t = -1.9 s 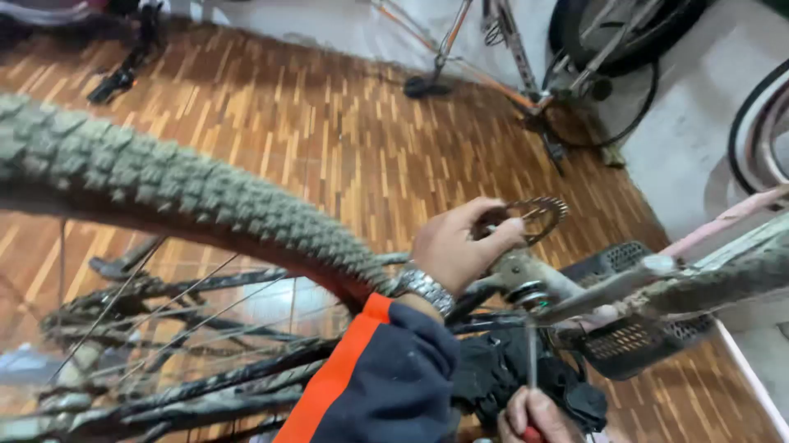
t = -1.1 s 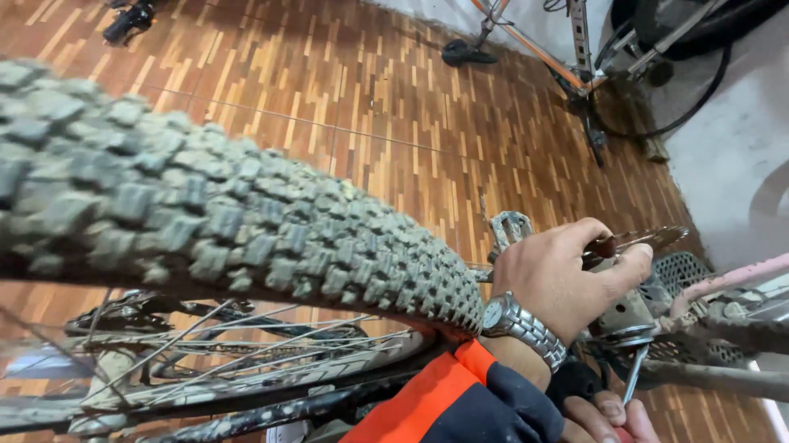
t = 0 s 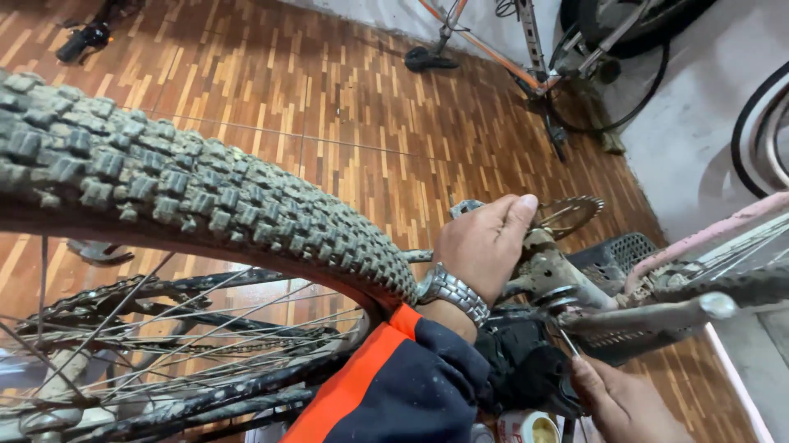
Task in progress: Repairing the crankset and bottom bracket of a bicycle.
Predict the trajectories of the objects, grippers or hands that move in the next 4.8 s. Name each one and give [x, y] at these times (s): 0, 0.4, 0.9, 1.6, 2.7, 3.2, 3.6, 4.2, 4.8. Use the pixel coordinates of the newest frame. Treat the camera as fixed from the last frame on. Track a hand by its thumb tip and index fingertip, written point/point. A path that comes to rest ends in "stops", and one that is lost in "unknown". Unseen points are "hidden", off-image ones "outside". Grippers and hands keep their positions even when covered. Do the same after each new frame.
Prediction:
screwdriver with red and black handle: [579, 363] [523, 392] [508, 379] [486, 359] [597, 348] [592, 356] [598, 349] [585, 347] [584, 346]
crankset with toothed chainring: [552, 224] [561, 231] [564, 237] [567, 233] [569, 234] [565, 236] [593, 236] stops
threaded metal bearing cone: [558, 302] [571, 306] [569, 306] [566, 305] [725, 316] [701, 316] [686, 308] [662, 305] [646, 309]
left hand: [526, 199]/[520, 233] [532, 202]/[521, 229] [523, 209]/[539, 234] [523, 210]/[538, 242] [527, 204]/[539, 234] [519, 209]/[541, 206] [597, 201]/[575, 218] [584, 200]/[575, 219] [583, 198]/[574, 215]
right hand: [583, 368]/[572, 384] [527, 402]/[519, 420] unknown

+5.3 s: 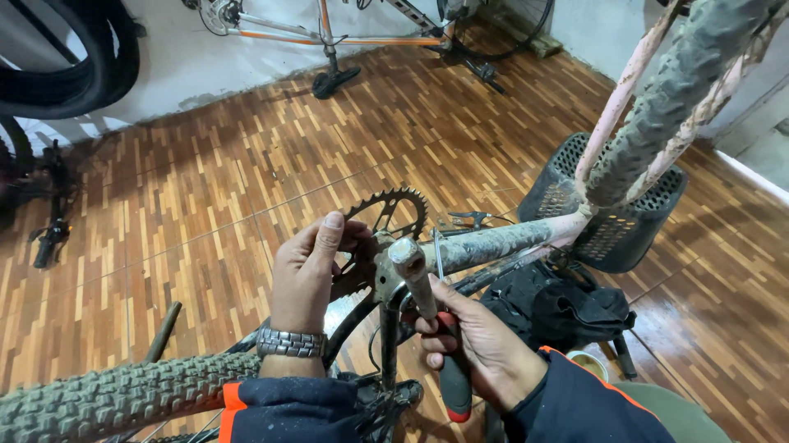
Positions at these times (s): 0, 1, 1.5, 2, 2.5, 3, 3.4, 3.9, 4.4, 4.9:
screwdriver with red and black handle: [448, 327] [459, 385] [457, 373] [472, 373] [436, 392] [395, 376] [390, 362] [404, 372] [444, 324] [428, 361]
crankset with toothed chainring: [376, 239] [355, 246] [354, 246] [357, 247] [372, 242] [378, 242] [379, 241] [379, 240] [379, 241] [376, 245]
threaded metal bearing cone: [406, 299] [409, 297] [404, 302] [408, 300] [408, 300] [420, 295] [419, 294] [413, 293] [415, 290] [417, 288]
left hand: [334, 218]/[359, 226] [326, 227]/[350, 235] [323, 226]/[348, 236] [324, 236]/[346, 235] [322, 225]/[355, 236] [321, 235]/[352, 250] stops
right hand: [435, 277]/[423, 312] [458, 354]/[444, 389] [453, 345]/[453, 391] [464, 371]/[481, 385] [437, 359]/[428, 391] [400, 353]/[391, 378] [401, 336]/[389, 365] [414, 340]/[397, 382] [451, 327]/[479, 342] [415, 340]/[411, 367]

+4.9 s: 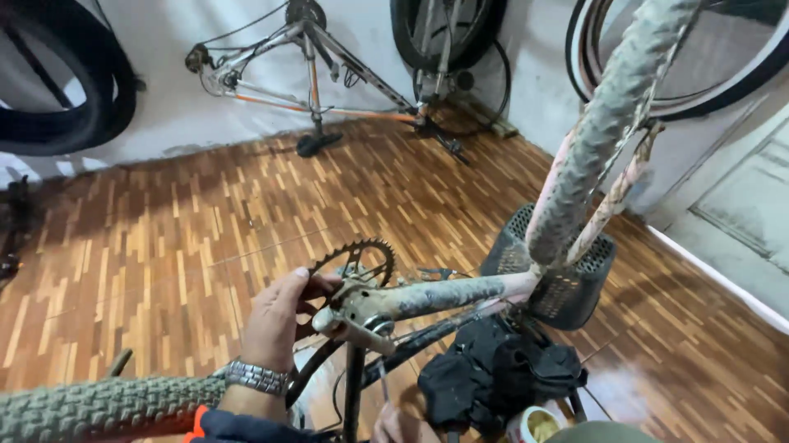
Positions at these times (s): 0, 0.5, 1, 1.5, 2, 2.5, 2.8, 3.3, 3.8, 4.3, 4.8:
screwdriver with red and black handle: [386, 396] [351, 413] [345, 406] [349, 412] [408, 376] [407, 430] [370, 412] [355, 398] [351, 405] [355, 411] [409, 377]
right hand: [375, 375]/[370, 403] [378, 374]/[351, 402] [374, 367]/[347, 387] [377, 368]/[349, 401] [398, 368]/[423, 406] [404, 402]/outside [393, 365]/[368, 403] [381, 358]/[360, 382] [377, 363]/[356, 392] [380, 366]/[355, 405] [404, 372]/[420, 409]

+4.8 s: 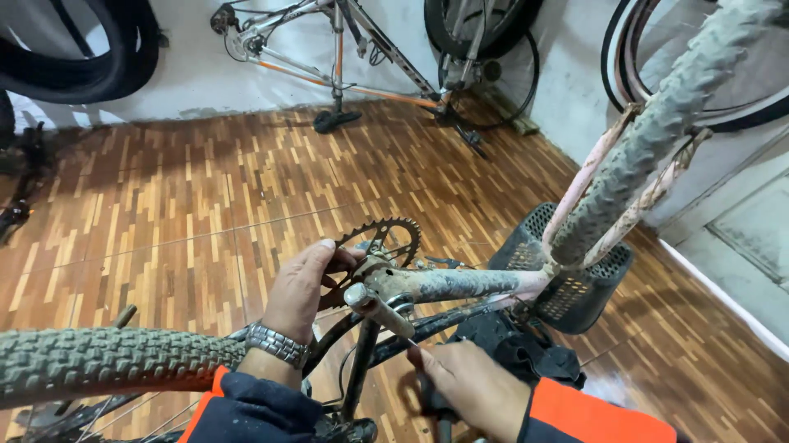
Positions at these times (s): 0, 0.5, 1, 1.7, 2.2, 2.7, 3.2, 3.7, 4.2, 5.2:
screwdriver with red and black handle: [425, 359] [409, 405] [367, 385] [364, 377] [369, 386] [375, 396] [382, 407] [383, 407] [446, 412] [416, 379]
left hand: [325, 240]/[349, 263] [322, 246]/[350, 258] [325, 241]/[347, 262] [324, 245]/[349, 263] [334, 240]/[353, 247] [329, 250]/[352, 260] [326, 250]/[354, 265] [332, 250]/[358, 269] [333, 250]/[352, 254] [333, 250]/[343, 252]
right hand: [421, 354]/[434, 392] [404, 389]/[400, 411] [400, 342]/[373, 367] [381, 348]/[356, 374] unknown

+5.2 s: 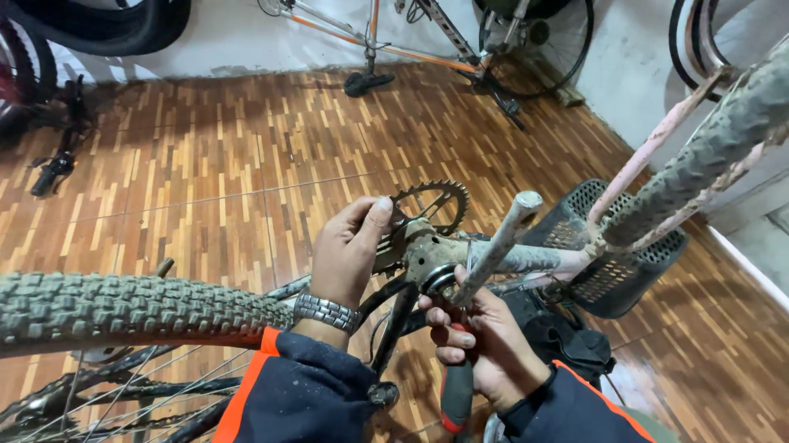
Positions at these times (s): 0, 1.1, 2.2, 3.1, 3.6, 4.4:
screwdriver with red and black handle: [460, 345] [469, 350] [455, 373] [468, 378] stops
crankset with toothed chainring: [417, 221] [420, 224] [406, 223] [406, 227] stops
left hand: [383, 207]/[392, 210] [381, 211]/[389, 210] [369, 209]/[380, 215] [368, 210]/[382, 217] [369, 211]/[385, 219] [364, 215]/[379, 220]
right hand: [466, 268]/[426, 303] [472, 275]/[436, 308] [452, 331]/[429, 345] [448, 330]/[426, 314] [447, 327]/[427, 319] [444, 330]/[427, 331]

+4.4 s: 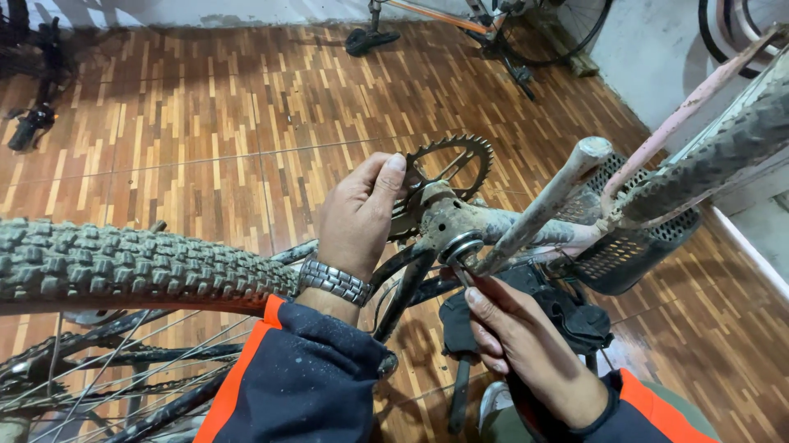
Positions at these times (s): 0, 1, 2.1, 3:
screwdriver with red and black handle: [503, 345] [499, 359] [475, 330] [464, 360]
left hand: [397, 164]/[410, 172] [394, 157]/[405, 164] [393, 152]/[408, 168] [380, 159]/[395, 169]
right hand: [474, 293]/[454, 294] [499, 295]/[465, 318] [480, 266]/[458, 294] [481, 282]/[472, 309]

